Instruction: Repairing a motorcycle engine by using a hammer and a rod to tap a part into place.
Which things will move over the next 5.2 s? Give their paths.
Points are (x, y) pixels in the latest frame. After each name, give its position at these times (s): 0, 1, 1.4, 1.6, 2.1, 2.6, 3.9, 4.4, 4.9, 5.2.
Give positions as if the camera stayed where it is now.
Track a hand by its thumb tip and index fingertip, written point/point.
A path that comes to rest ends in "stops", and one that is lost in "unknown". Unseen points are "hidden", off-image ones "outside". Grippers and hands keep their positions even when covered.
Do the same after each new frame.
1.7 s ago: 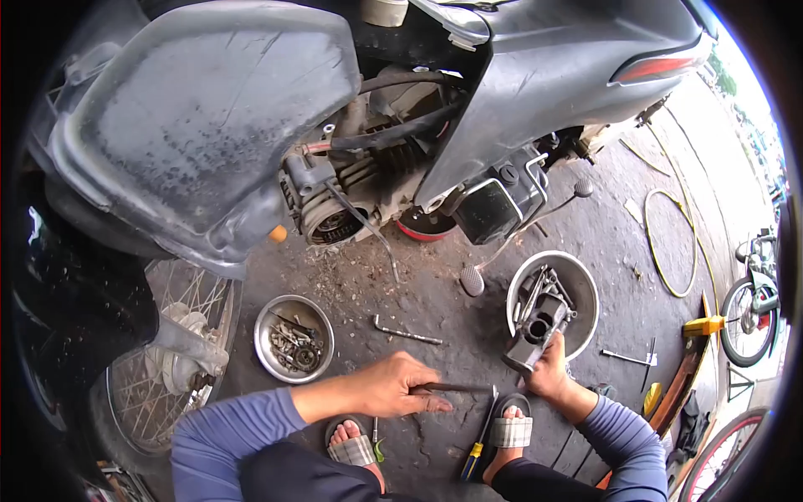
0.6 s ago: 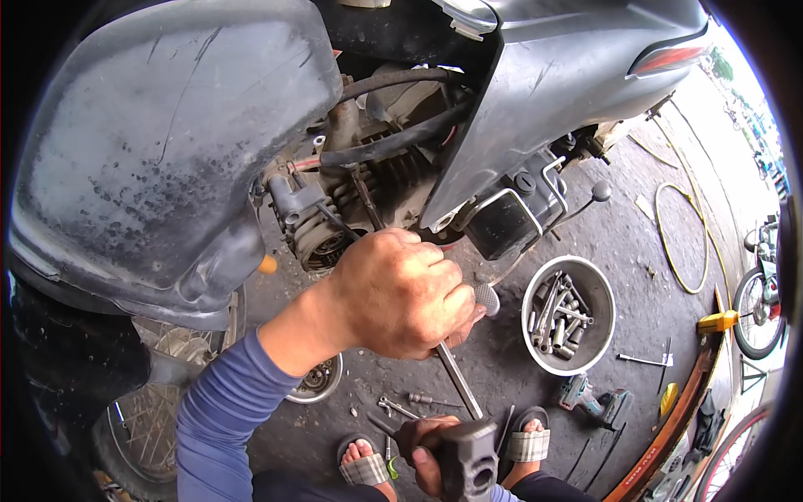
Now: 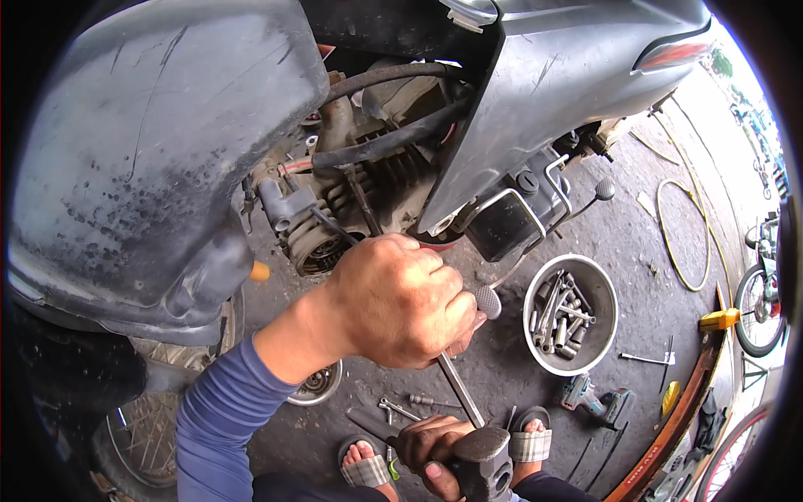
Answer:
short-handled sledge hammer: (472, 459) (474, 452) (472, 455) (472, 455) (472, 436) (450, 412) (419, 419) (433, 421) (426, 423) (430, 427)
long steel rod: (420, 314) (411, 311) (410, 310) (410, 310) (419, 287) (399, 292) (390, 283) (386, 286) stops
left hand: (460, 316)/(430, 314) (449, 316)/(420, 316) (451, 317)/(424, 317) (451, 316)/(425, 315) (457, 298)/(439, 290) (445, 294)/(415, 293) (444, 296)/(410, 303) (441, 295)/(404, 304) (439, 297)/(399, 303) (435, 299)/(395, 305)
right hand: (432, 465)/(435, 465) (436, 446)/(435, 452) (432, 466)/(440, 464) (414, 452)/(422, 451) (434, 427)/(431, 434) (401, 421)/(405, 411) (383, 408)/(390, 412) (395, 413)/(400, 420) (387, 413)/(396, 418) (389, 411)/(402, 421)

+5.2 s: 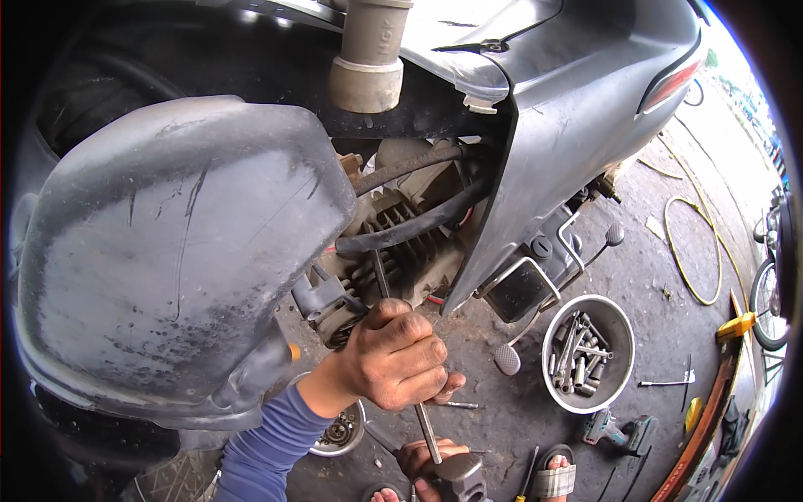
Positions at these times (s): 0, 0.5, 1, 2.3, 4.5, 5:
long steel rod: (405, 359) (408, 357) (404, 358) (405, 360) (430, 371) (430, 373)
left hand: (458, 366)/(419, 373) (460, 369)/(419, 375) (456, 372)/(419, 377) (458, 367)/(417, 375) (481, 382)/(450, 383) (482, 380)/(449, 386)

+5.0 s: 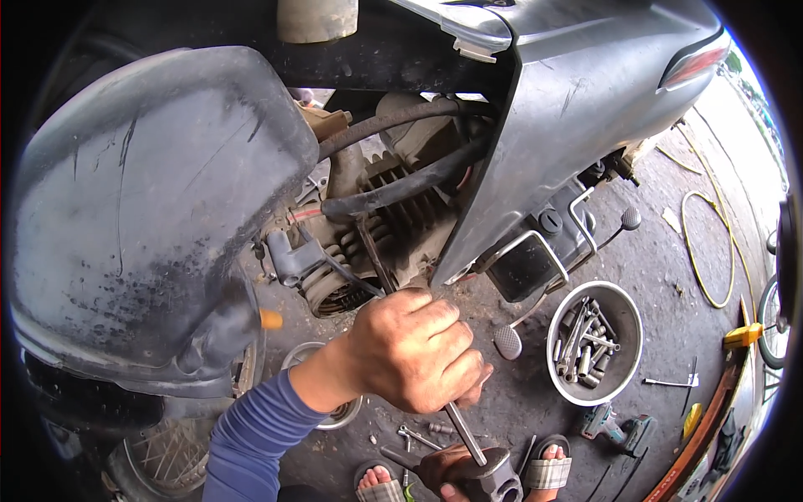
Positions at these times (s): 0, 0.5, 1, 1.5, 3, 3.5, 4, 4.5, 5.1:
short-handled sledge hammer: hidden (487, 478) (479, 471) (526, 443) (488, 490) (486, 486) (492, 488) (492, 493) (463, 493)
long steel rod: (420, 349) (417, 348) (419, 344) (395, 428) (425, 351) (424, 346) (422, 347) (421, 352) (414, 351)
left hand: (474, 361)/(438, 364) (468, 364)/(436, 359) (469, 360)/(436, 355) (427, 417)/(425, 436) (460, 366)/(435, 362) (458, 369)/(435, 360) (460, 369)/(434, 361) (452, 376)/(431, 366) (448, 380)/(423, 370)

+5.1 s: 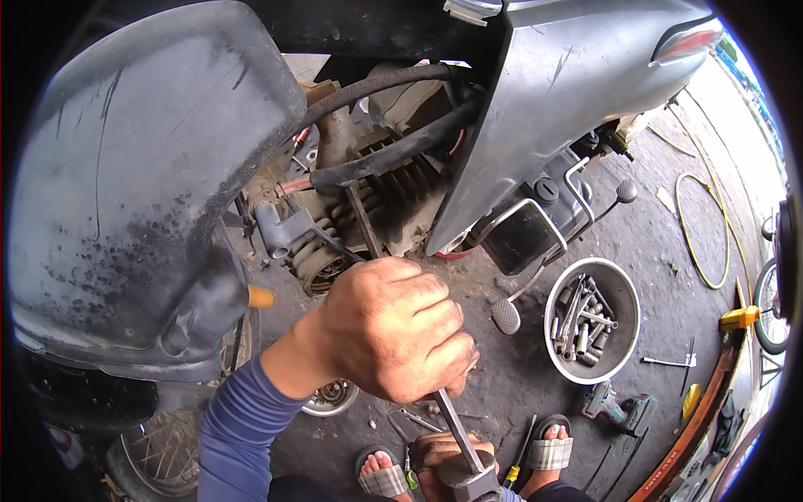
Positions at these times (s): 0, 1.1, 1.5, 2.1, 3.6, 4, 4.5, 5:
short-handled sledge hammer: (469, 479) (478, 473) (499, 490) (468, 432) (431, 441) (427, 435) (522, 472) (575, 463)
long steel rod: (413, 329) (415, 326) (418, 332) (377, 293) (390, 294) (391, 296) (426, 398) (436, 428)
left hand: (450, 360)/(423, 349) (452, 356)/(426, 345) (458, 355)/(430, 347) (419, 307)/(399, 308) (412, 303)/(402, 302) (410, 292)/(400, 287) (434, 414)/(431, 407) (294, 286)/(286, 278)
right hand: (419, 463)/(437, 465) (424, 463)/(437, 461) (445, 475)/(454, 478) (428, 417)/(417, 407) (387, 422)/(377, 420) (385, 431)/(377, 425) (489, 452)/(487, 451) (559, 473)/(574, 468)

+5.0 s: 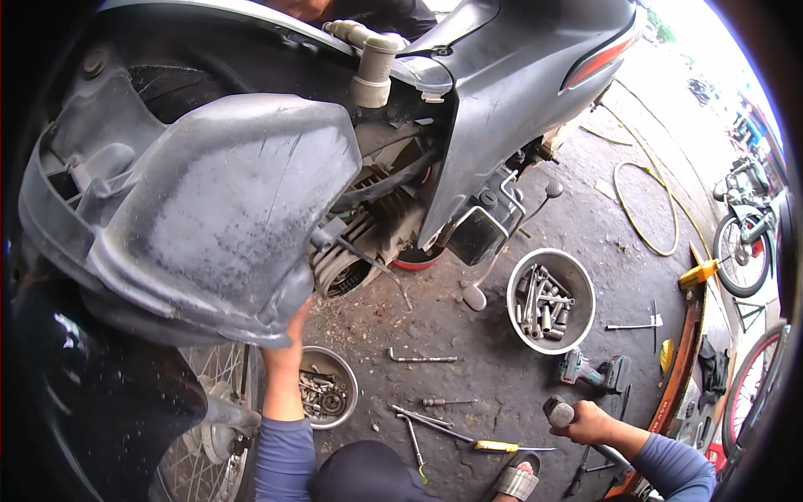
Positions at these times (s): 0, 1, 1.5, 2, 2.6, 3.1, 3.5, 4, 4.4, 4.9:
short-handled sledge hammer: (567, 419) (519, 391) (417, 292) (414, 275) (409, 268) (415, 270) (409, 266) (404, 268) (398, 290) (369, 313)
left hand: (296, 301)/(286, 297) (261, 228)/(235, 205) (319, 301)/(277, 256) (314, 293)/(254, 239) (308, 294)/(268, 238) (305, 294)/(273, 241) (301, 295)/(270, 244) (301, 295)/(272, 244) stops
right hand: (555, 431)/(568, 424) (518, 403)/(530, 397) (400, 305)/(405, 312) (393, 266)/(399, 278) (397, 267)/(394, 264) (395, 265)/(395, 274) (393, 264)/(393, 275) (392, 267)/(391, 278) (383, 291)/(383, 299) (353, 313)/(354, 311)

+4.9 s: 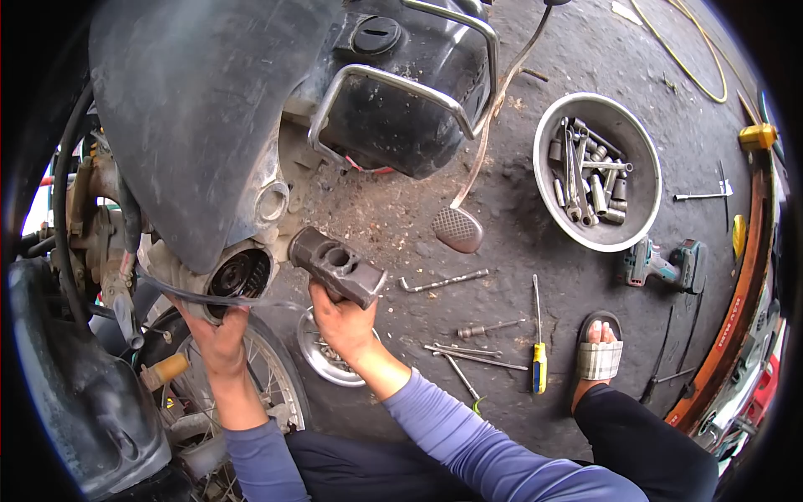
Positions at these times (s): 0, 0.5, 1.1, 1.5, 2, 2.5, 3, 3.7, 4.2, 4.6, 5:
short-handled sledge hammer: (338, 270) (343, 264) (360, 281) (345, 271) (344, 269) (347, 236) (361, 226) (382, 249) (342, 265) (343, 271) (381, 288)
left hand: (235, 305)/(187, 260) (233, 302)/(181, 255) (246, 312)/(176, 257) (242, 302)/(176, 255) (240, 304)/(175, 255) (231, 309)/(179, 255) (231, 310)/(181, 256) (236, 305)/(164, 270) (232, 305)/(167, 252) (236, 309)/(166, 263) (211, 317)/(166, 248)
right hand: (315, 280)/(317, 275) (317, 273)/(319, 264) (323, 292)/(328, 280) (311, 288)/(315, 275) (313, 282)/(316, 270) (328, 254)/(327, 249) (335, 250)/(333, 238) (343, 254)/(344, 259) (323, 277)/(325, 268) (321, 280)/(324, 274) (332, 284)/(325, 270)

